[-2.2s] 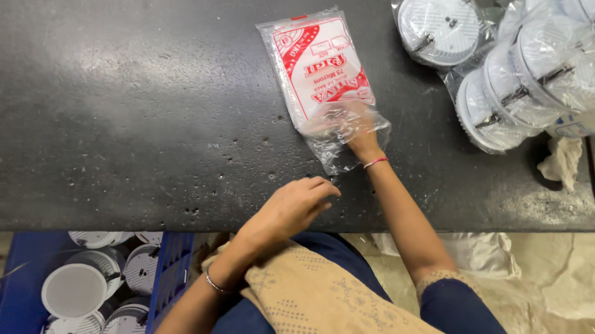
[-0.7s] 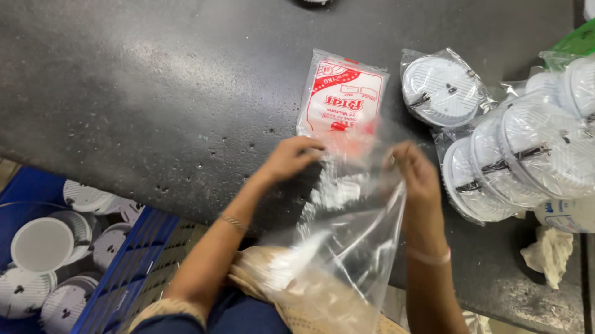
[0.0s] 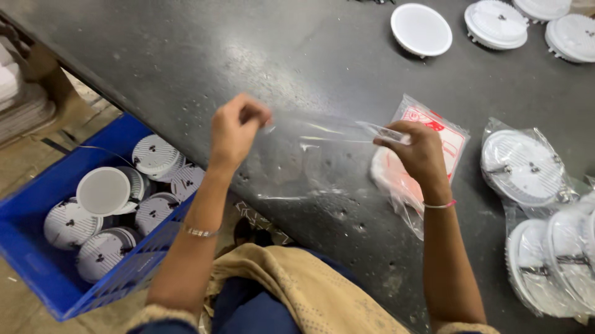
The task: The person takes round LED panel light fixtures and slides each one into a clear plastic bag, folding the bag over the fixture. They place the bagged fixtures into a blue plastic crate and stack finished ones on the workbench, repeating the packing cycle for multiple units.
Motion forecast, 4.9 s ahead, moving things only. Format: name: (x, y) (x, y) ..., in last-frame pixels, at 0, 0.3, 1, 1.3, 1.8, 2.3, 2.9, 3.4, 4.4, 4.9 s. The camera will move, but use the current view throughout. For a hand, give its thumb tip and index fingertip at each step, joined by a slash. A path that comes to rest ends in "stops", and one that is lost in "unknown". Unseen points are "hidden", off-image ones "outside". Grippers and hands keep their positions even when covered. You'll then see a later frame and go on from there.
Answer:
clear plastic bag: (321, 158) (303, 169) (276, 137) (240, 141) (232, 37) (250, 98) (245, 101) (235, 94) (234, 112) (237, 106)
round white LED panel light: (421, 30) (421, 30) (421, 30) (421, 30) (421, 30) (421, 30) (421, 30) (421, 30) (423, 26) (405, 93)
left hand: (274, 115)/(271, 113) (298, 150)/(286, 105) (225, 89)/(230, 90) (210, 63)/(212, 76) (179, 53)/(197, 58) (263, 141)/(250, 125) (268, 144)/(259, 132) (246, 131)/(256, 122) (240, 149)/(258, 120) (254, 148)/(265, 109)
right hand: (376, 141)/(377, 132) (322, 123)/(326, 115) (322, 92)/(320, 93) (296, 77)/(298, 78) (311, 49)/(288, 26) (296, 136)/(282, 127) (298, 132)/(298, 120) (290, 125)/(300, 107) (418, 45)/(424, 28) (449, 70)/(443, 75)

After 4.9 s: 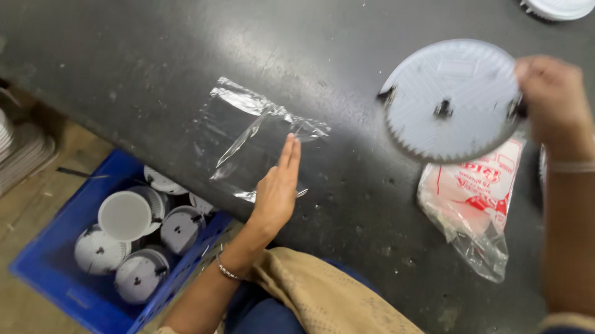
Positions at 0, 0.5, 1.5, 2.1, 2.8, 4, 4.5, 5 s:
clear plastic bag: (260, 139) (265, 165) (267, 157) (345, 164) (323, 156) (331, 226) (337, 230) (343, 235)
round white LED panel light: (453, 100) (346, 196) (311, 210) (346, 197) (322, 147) (327, 242) (332, 245) (337, 249)
left hand: (284, 183)/(293, 139) (293, 216)/(312, 165) (348, 161)/(345, 161) (316, 207)/(301, 193) (285, 223)/(273, 182) (315, 192)/(318, 175) unknown
right hand: (515, 74)/(503, 80) (391, 181)/(380, 177) (358, 202)/(349, 200) (379, 222)/(368, 214) (355, 172)/(347, 164) (372, 195)/(359, 188) unknown

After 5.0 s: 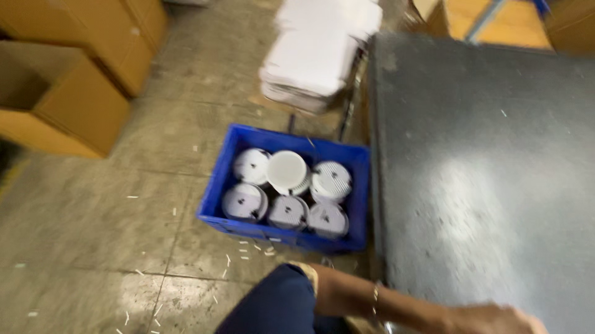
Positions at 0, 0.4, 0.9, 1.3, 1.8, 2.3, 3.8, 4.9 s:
right hand: (495, 301)/(483, 304) outside outside outside outside outside outside outside

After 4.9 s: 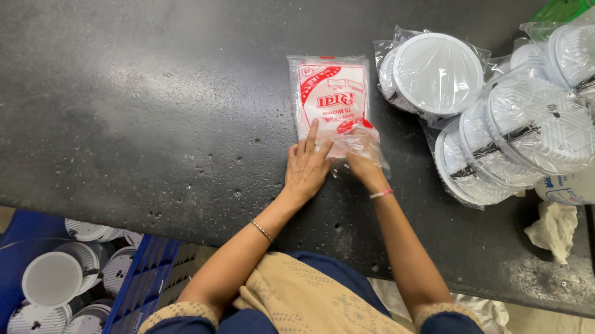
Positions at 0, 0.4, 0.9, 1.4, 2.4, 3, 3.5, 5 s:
red-printed packet of plastic bags: (333, 105) (341, 110) (341, 121) (344, 130) (344, 134) (344, 127) (343, 103) hidden
clear plastic bag: hidden hidden hidden (356, 190) (368, 191) (374, 183) (434, 228) outside
left hand: (333, 160)/(331, 140) (325, 171)/(327, 144) (342, 181)/(345, 154) (328, 176)/(343, 151) (343, 201)/(353, 191) (352, 191)/(357, 174) (361, 150)/(367, 126) outside
right hand: (348, 142)/(342, 136) (346, 162)/(341, 146) (353, 176)/(354, 174) (360, 201)/(357, 198) (383, 186)/(381, 189) (392, 182)/(388, 183) (537, 195)/(525, 202) (69, 309)/(62, 302)

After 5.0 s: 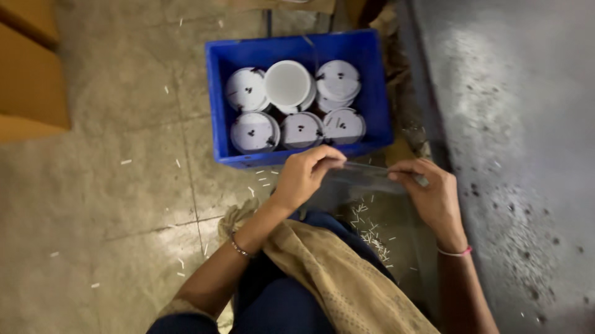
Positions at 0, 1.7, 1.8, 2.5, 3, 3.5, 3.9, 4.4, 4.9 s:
clear plastic bag: (363, 190) hidden hidden (311, 75) outside (503, 86) (497, 122) (493, 108) (480, 109)
round white LED panel light: (253, 133) (252, 127) (254, 125) (471, 117) outside outside stops
round white LED panel light: hidden hidden hidden (464, 127) outside outside stops
right hand: (391, 174)/(394, 165) (265, 126)/(271, 128) (269, 124)/(274, 125) (475, 175)/(480, 175) outside (577, 272)/(554, 264) (524, 179)/(517, 175) (514, 169)/(510, 165) (503, 169)/(500, 170)

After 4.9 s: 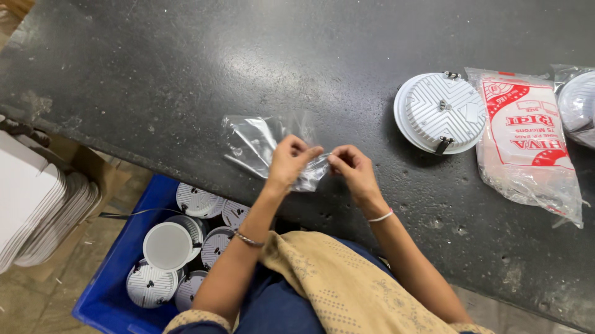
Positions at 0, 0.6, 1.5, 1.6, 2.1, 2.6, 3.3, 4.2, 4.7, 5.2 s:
clear plastic bag: (271, 148) (299, 148) (301, 135) (301, 136) (312, 132) (349, 127) (347, 132) (294, 127) (319, 144) (340, 180)
round white LED panel light: (443, 109) (443, 109) (439, 116) (438, 130) (382, 181) (356, 171) (350, 141) (289, 127) (319, 163) (336, 193)
left hand: (317, 147)/(305, 150) (326, 143)/(322, 137) (335, 132)/(355, 119) (331, 134)/(356, 118) (364, 147)/(383, 126) (370, 187)/(391, 175) (331, 186)/(327, 174) (310, 167)/(320, 158) (277, 116)/(285, 119) (310, 128)/(313, 128)
right hand: (333, 158)/(333, 158) (332, 162)/(332, 145) (442, 146)/(455, 138) (447, 159)/(454, 148) (414, 202)/(427, 175) (385, 196)/(403, 160) (372, 162)/(382, 155) (327, 144)/(335, 128) (425, 118)/(423, 106) (363, 160)/(350, 156)

